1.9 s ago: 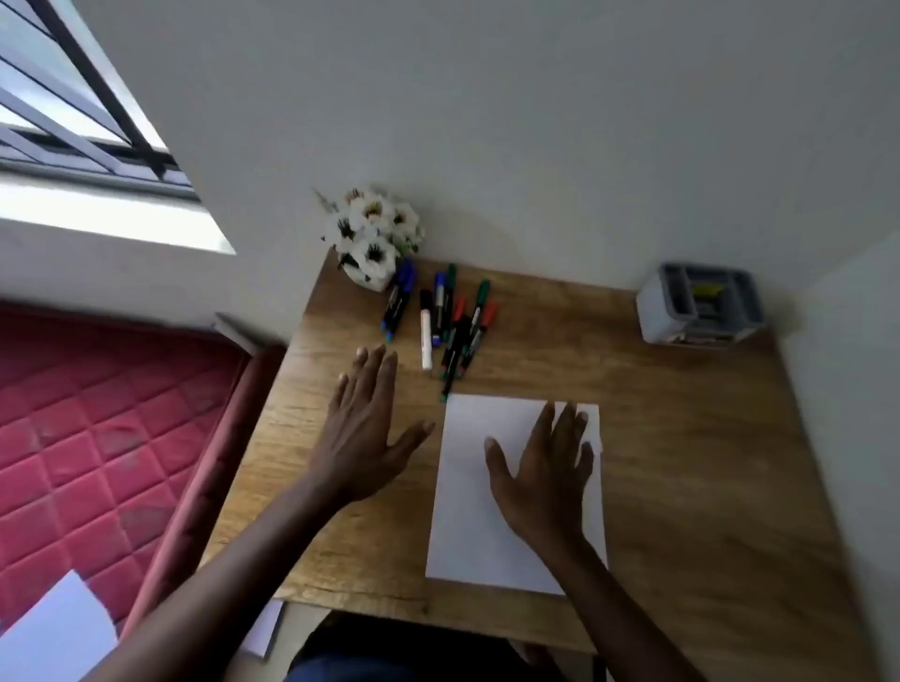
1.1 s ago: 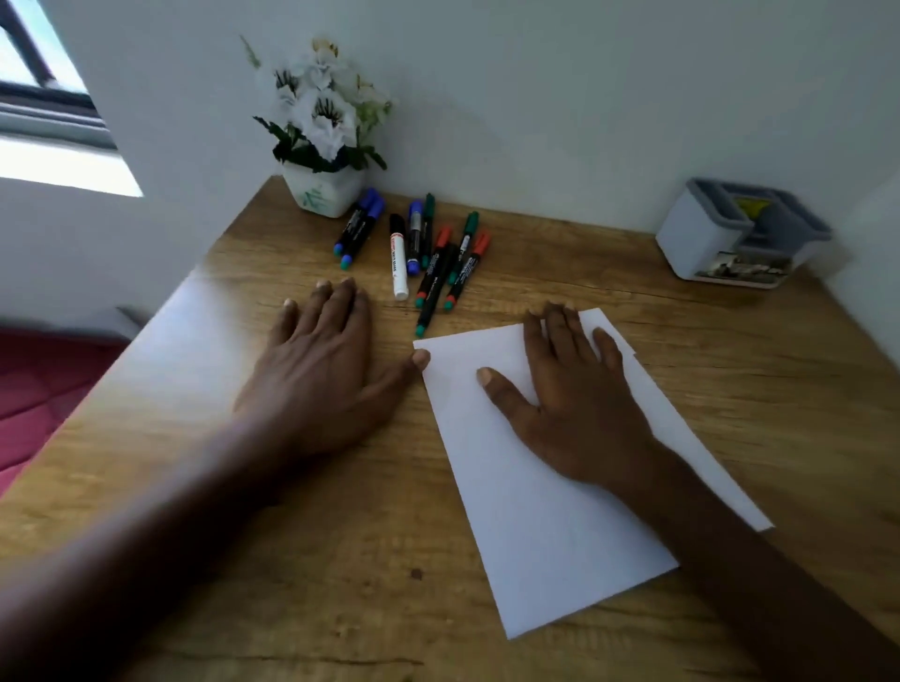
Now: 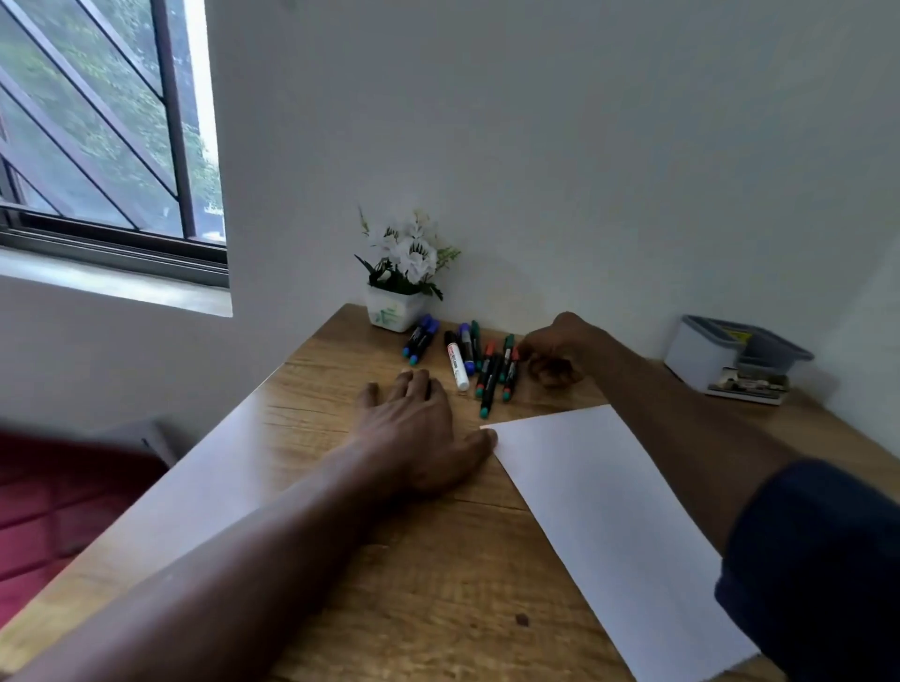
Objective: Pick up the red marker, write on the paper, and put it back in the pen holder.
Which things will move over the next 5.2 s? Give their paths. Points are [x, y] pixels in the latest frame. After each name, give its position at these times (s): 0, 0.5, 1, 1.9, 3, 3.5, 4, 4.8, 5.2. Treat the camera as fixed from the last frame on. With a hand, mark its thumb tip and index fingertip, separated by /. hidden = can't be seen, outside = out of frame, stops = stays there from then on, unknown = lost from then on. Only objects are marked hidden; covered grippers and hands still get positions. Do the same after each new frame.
red marker: [512, 373] [521, 361] [558, 370] [549, 400] [560, 416] [565, 440] [585, 410] [555, 396] [540, 399]
red marker cap: [516, 353] [516, 327] [524, 353] [506, 387] [452, 394] [443, 397] stops
white paper sheet: [619, 520] [619, 520] [619, 520] [619, 520] [619, 520] [645, 509] [624, 497] stops
left hand: [493, 431]/[437, 375] [492, 430]/[436, 373] [495, 370]/[476, 314] [492, 382]/[503, 369] [461, 390]/[433, 387] [484, 405]/[405, 360] [481, 423]/[405, 363] [482, 422]/[409, 375] [474, 423]/[407, 382]
right hand: [519, 361]/[533, 361] [508, 342]/[522, 343] [546, 377]/[535, 350] [520, 396]/[520, 387] [553, 381]/[533, 369] [511, 441]/[538, 417] [519, 383]/[494, 402] [487, 419]/[495, 428] [476, 417]/[488, 432]

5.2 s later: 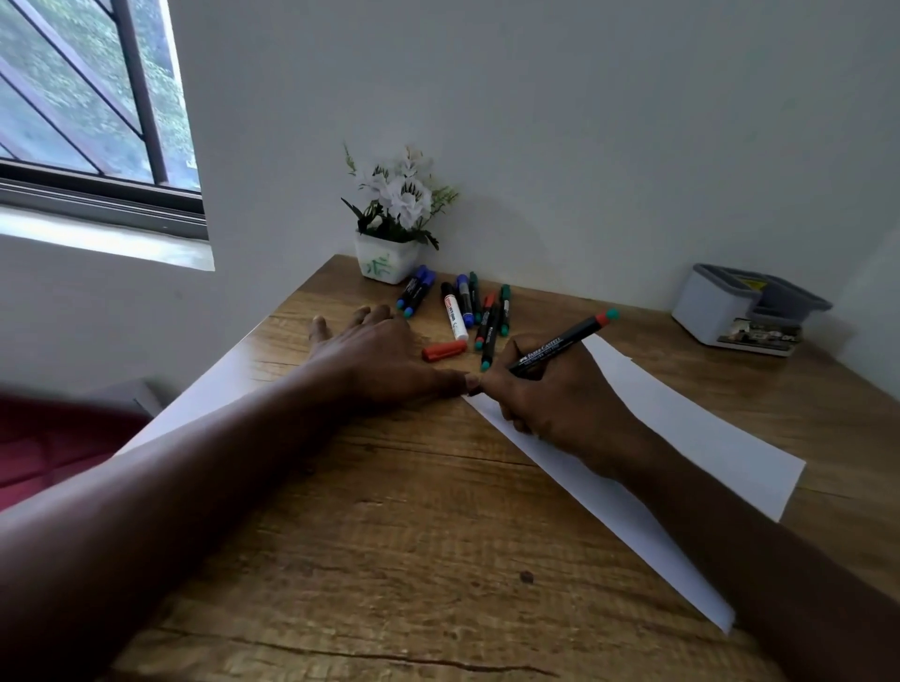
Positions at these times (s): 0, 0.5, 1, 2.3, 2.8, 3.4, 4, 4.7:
red marker: [548, 350] [555, 350] [559, 350] [556, 346] [556, 350] [563, 346] [562, 345] [570, 341]
right hand: [479, 370]/[492, 386] [483, 368]/[496, 389] [484, 369]/[498, 387] [491, 366]/[500, 387] [485, 373]/[502, 387] [493, 370]/[500, 381] [495, 366]/[502, 382] [506, 358]/[509, 384]

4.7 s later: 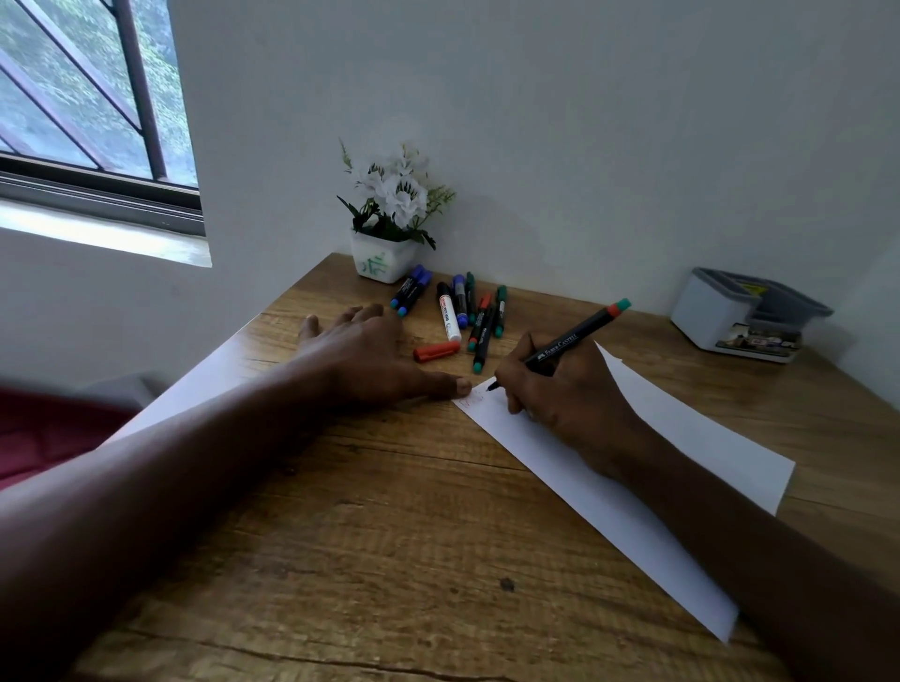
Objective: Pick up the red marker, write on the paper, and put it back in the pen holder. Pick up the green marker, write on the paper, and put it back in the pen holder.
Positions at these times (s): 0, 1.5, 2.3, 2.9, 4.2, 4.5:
red marker: [564, 343] [564, 330] [568, 331] [601, 308] [740, 261] [743, 266]
red marker cap: [436, 350] [445, 320] [495, 331] [571, 285] [746, 252] [748, 258]
left hand: [469, 382]/[401, 326] [436, 330]/[441, 315] [478, 331]/[484, 332] [476, 377]/[456, 363] [497, 389]/[521, 373] [493, 388]/[513, 369]
right hand: [498, 360]/[501, 386] [549, 322]/[533, 322] [527, 319]/[515, 335] [608, 272]/[568, 280] [725, 266]/[753, 225] [663, 252]/[661, 224]

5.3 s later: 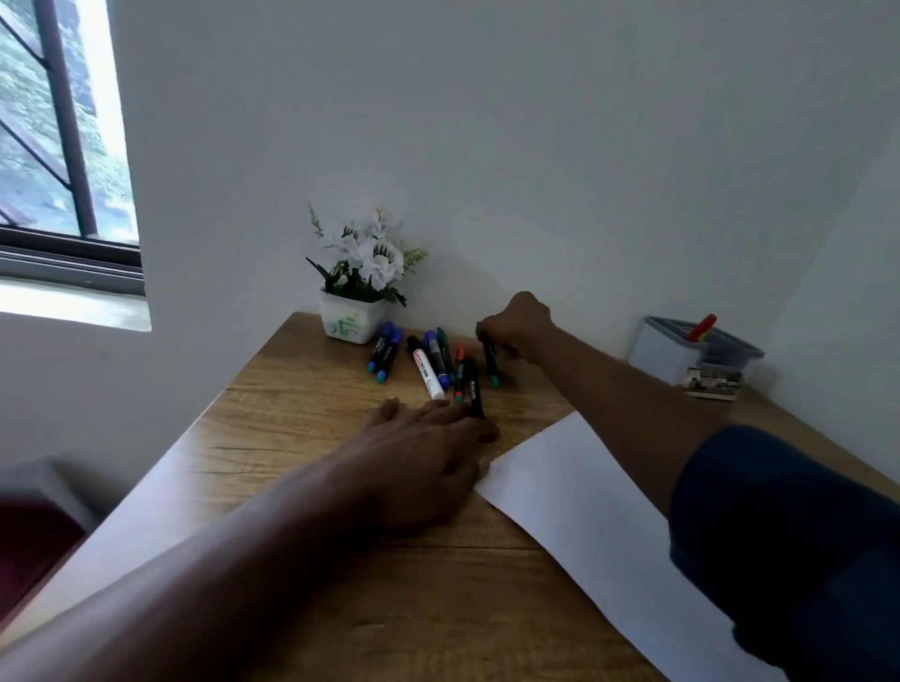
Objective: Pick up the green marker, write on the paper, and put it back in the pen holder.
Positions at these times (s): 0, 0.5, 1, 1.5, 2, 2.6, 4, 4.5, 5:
green marker: [489, 356] [611, 327] [552, 418] [557, 413] [586, 406] [602, 402] [599, 420] [602, 419] [606, 418]
green marker cap: [482, 332] [580, 299] [492, 401] [484, 396] [466, 431] [457, 413] stops
left hand: [485, 458]/[501, 419] [486, 414]/[490, 382] [469, 397]/[483, 380] [459, 395]/[467, 377] [450, 428]/[456, 413] [490, 432]/[415, 375] [481, 462]/[414, 393] stops
right hand: [480, 337]/[494, 333] [581, 323]/[578, 306] [512, 414]/[498, 385] [519, 408]/[499, 379] [547, 398]/[538, 361] [547, 392]/[531, 355] [518, 440]/[535, 456] [520, 437]/[536, 454] [520, 433]/[536, 451]

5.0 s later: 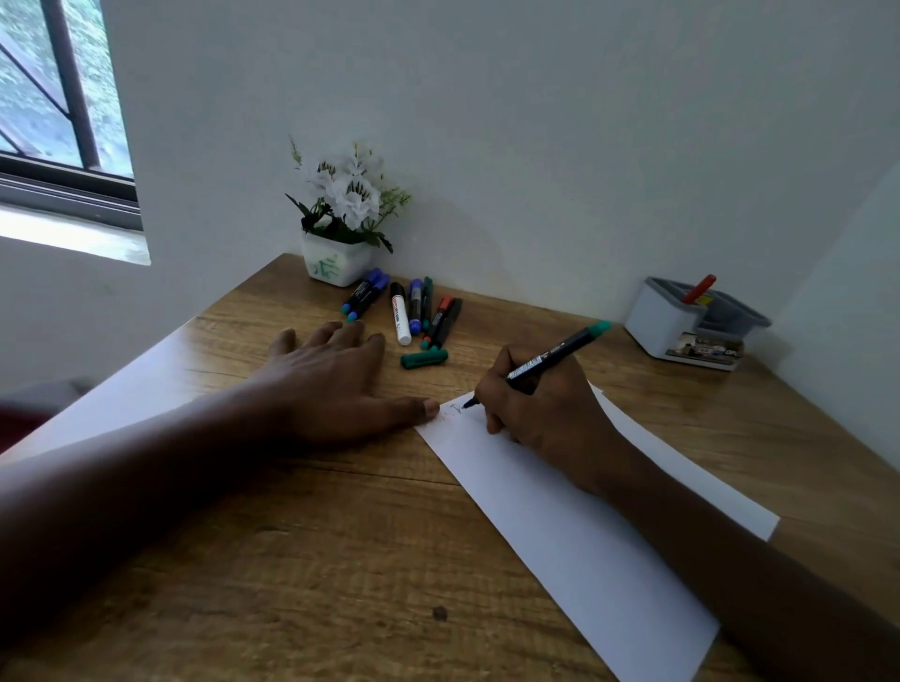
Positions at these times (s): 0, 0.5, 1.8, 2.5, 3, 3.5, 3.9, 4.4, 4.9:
green marker: [541, 363] [542, 364] [546, 362] [547, 358] [553, 356] [573, 352] [557, 355] [556, 346] [547, 348]
green marker cap: [423, 359] [423, 359] [423, 359] [423, 359] [423, 359] [423, 359] [430, 357] [424, 340] [440, 343]
left hand: [432, 404]/[386, 339] [431, 405]/[385, 338] [433, 404]/[390, 338] [432, 405]/[389, 338] [433, 404]/[390, 339] [434, 400]/[392, 337] [425, 363]/[420, 332] [407, 345]/[418, 333] [418, 347]/[430, 337]
right hand: [475, 380]/[485, 398] [474, 382]/[484, 397] [480, 378]/[490, 394] [484, 374]/[491, 390] [491, 374]/[497, 392] [509, 359]/[502, 375] [522, 333]/[493, 346] [534, 332]/[511, 333] [521, 333]/[499, 340]

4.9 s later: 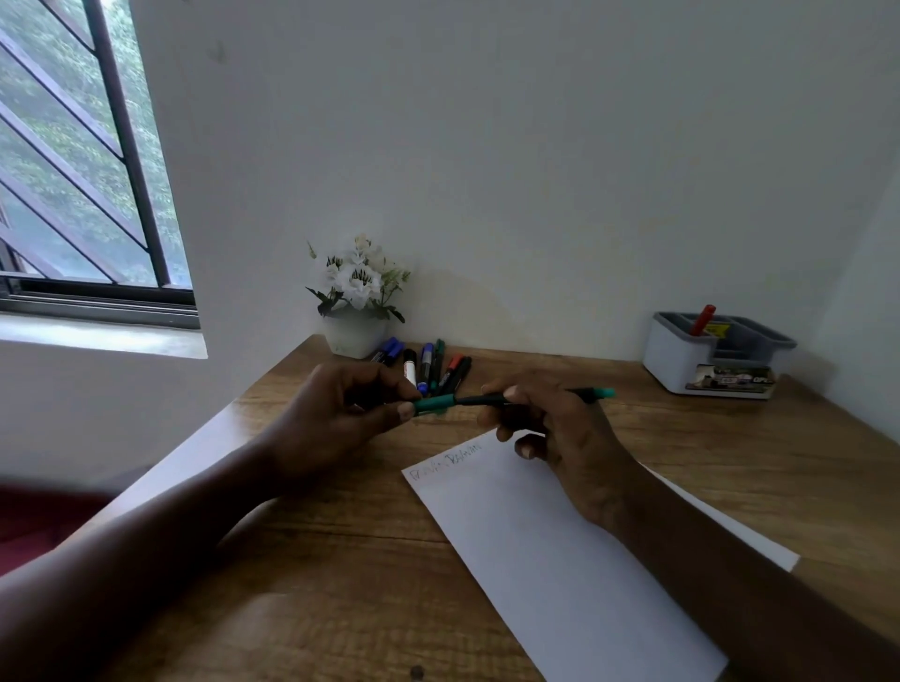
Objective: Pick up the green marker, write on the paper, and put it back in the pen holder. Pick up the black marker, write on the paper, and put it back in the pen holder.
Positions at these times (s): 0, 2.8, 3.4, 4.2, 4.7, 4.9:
green marker: [534, 398] [729, 290] [712, 317] stops
green marker cap: [433, 404] [744, 266] [722, 305] stops
black marker: [454, 378] [454, 378] [454, 378] [468, 388] [492, 333] [502, 369]
left hand: [409, 410]/[418, 401] [440, 445]/[421, 396] [444, 447]/[420, 395] [444, 449]/[415, 394] [442, 430]/[396, 362] [427, 398]/[402, 330]
right hand: [504, 387]/[483, 396] [726, 296]/[739, 246] [745, 302]/[745, 237] [457, 373]/[473, 362] [488, 321]/[485, 307] [503, 376]/[492, 347]

